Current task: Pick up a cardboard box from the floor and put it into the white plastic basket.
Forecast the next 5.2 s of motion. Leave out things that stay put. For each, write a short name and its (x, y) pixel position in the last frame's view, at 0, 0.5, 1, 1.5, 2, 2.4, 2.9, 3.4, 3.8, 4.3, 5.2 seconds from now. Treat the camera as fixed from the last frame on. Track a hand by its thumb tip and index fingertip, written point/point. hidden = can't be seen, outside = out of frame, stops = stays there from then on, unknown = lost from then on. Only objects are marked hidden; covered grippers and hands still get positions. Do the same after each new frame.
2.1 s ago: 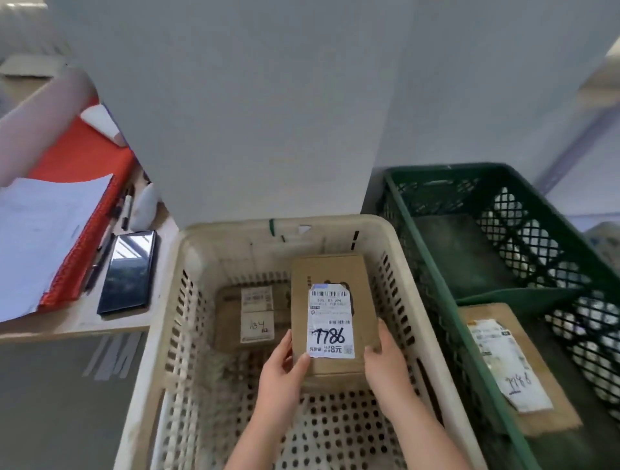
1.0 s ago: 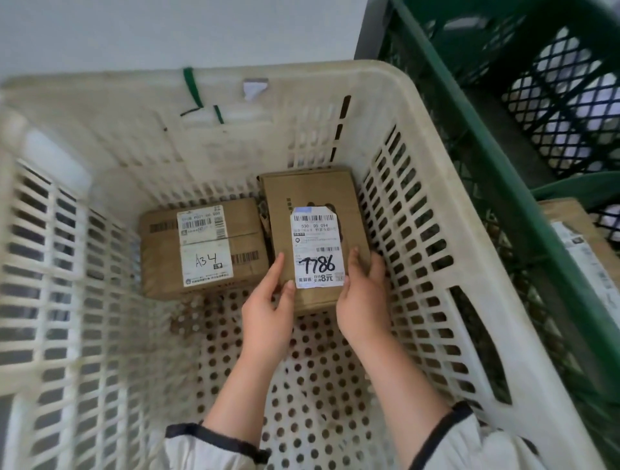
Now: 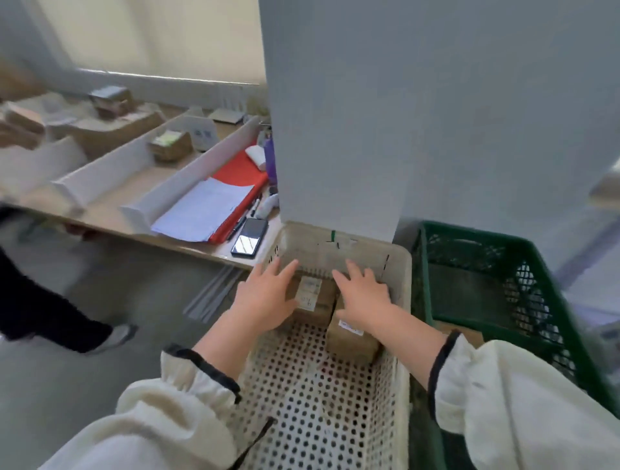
left hand: (298, 295)/(296, 253) outside unknown
right hand: (338, 309)/(334, 268) (161, 447)/(145, 386) unknown

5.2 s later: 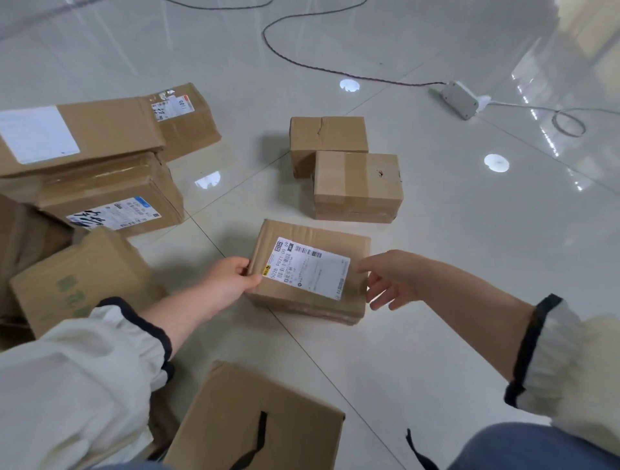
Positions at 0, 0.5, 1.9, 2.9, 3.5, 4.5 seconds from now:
left hand: (260, 277)/(263, 270) (277, 287)/(269, 296) unknown
right hand: (354, 275)/(366, 289) (346, 265)/(354, 263) unknown

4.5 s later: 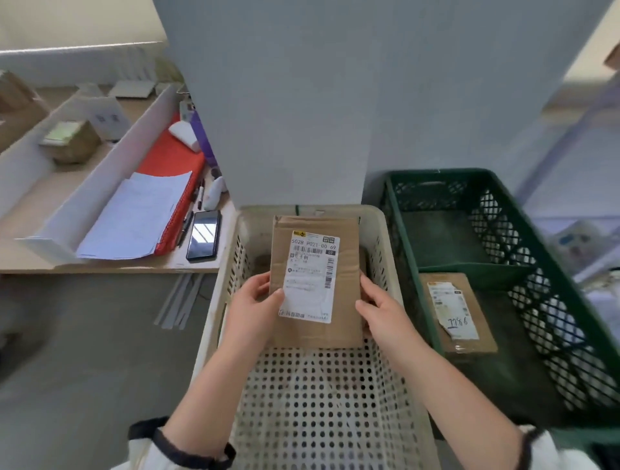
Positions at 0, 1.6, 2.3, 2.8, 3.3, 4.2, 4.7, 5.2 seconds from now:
flat cardboard box with red-printed tape and white label: (316, 281) (271, 327) (268, 328) (266, 328) (272, 334) (272, 332) (285, 317) (283, 314)
left hand: (280, 287)/(276, 268) (252, 345)/(261, 348) (255, 345)/(261, 347) (253, 344)/(262, 351) (263, 354)/(262, 361) (261, 356)/(251, 353) (269, 331)/(249, 317) (273, 331)/(260, 318)
right hand: (355, 298)/(352, 267) (289, 353)/(296, 334) (287, 355)/(294, 337) (285, 354)/(292, 336) (292, 331)/(303, 315) (297, 314)/(304, 300) (307, 336)/(321, 326) (307, 330)/(319, 320)

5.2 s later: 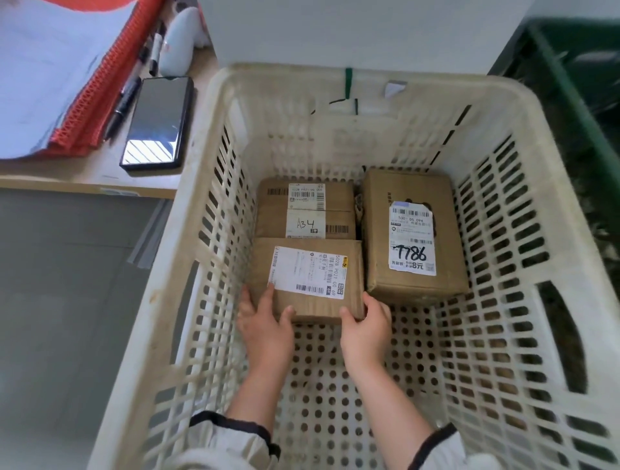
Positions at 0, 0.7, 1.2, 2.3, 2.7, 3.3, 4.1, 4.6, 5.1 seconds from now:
flat cardboard box with red-printed tape and white label: (306, 277) (308, 296) (308, 296) hidden hidden hidden hidden hidden hidden
left hand: (288, 304)/(267, 280) (271, 456)/(210, 365) unknown
right hand: (345, 306)/(364, 291) outside/(426, 380) unknown

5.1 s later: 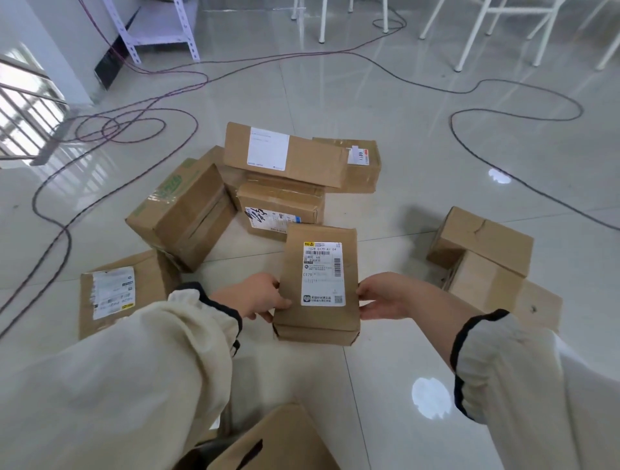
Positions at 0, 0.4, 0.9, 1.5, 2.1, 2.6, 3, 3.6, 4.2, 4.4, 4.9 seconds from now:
cardboard box with green print and white label: (319, 282) (313, 278) (318, 247) hidden hidden hidden hidden hidden hidden hidden hidden
left hand: (291, 303)/(283, 295) (299, 274)/(282, 266) (291, 272)/(273, 262) unknown
right hand: (362, 300)/(346, 293) (353, 296)/(344, 282) (360, 276)/(342, 255) unknown

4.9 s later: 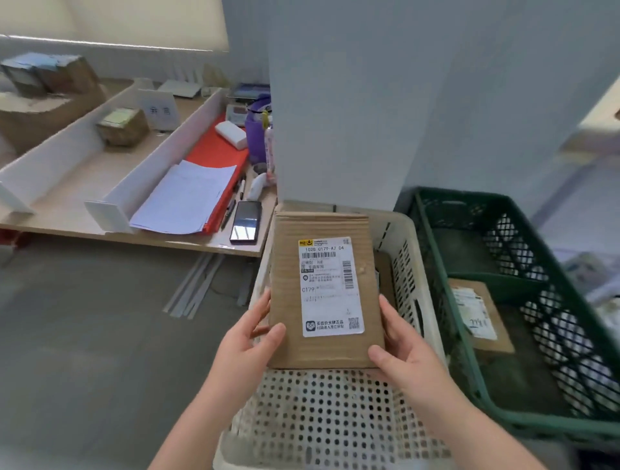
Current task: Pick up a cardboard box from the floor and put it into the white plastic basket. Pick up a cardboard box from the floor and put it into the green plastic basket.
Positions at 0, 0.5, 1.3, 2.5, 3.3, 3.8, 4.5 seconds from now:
cardboard box with green print and white label: (325, 290) (365, 349) (364, 366) (359, 366) (359, 366) hidden hidden
left hand: (280, 327)/(269, 285) (345, 347)/(339, 328) (351, 366)/(345, 349) (347, 351)/(345, 323) outside/(84, 460) unknown
right hand: (368, 353)/(377, 302) (384, 362)/(405, 337) (359, 374)/(390, 349) (380, 364)/(385, 328) (184, 428)/(145, 387) unknown

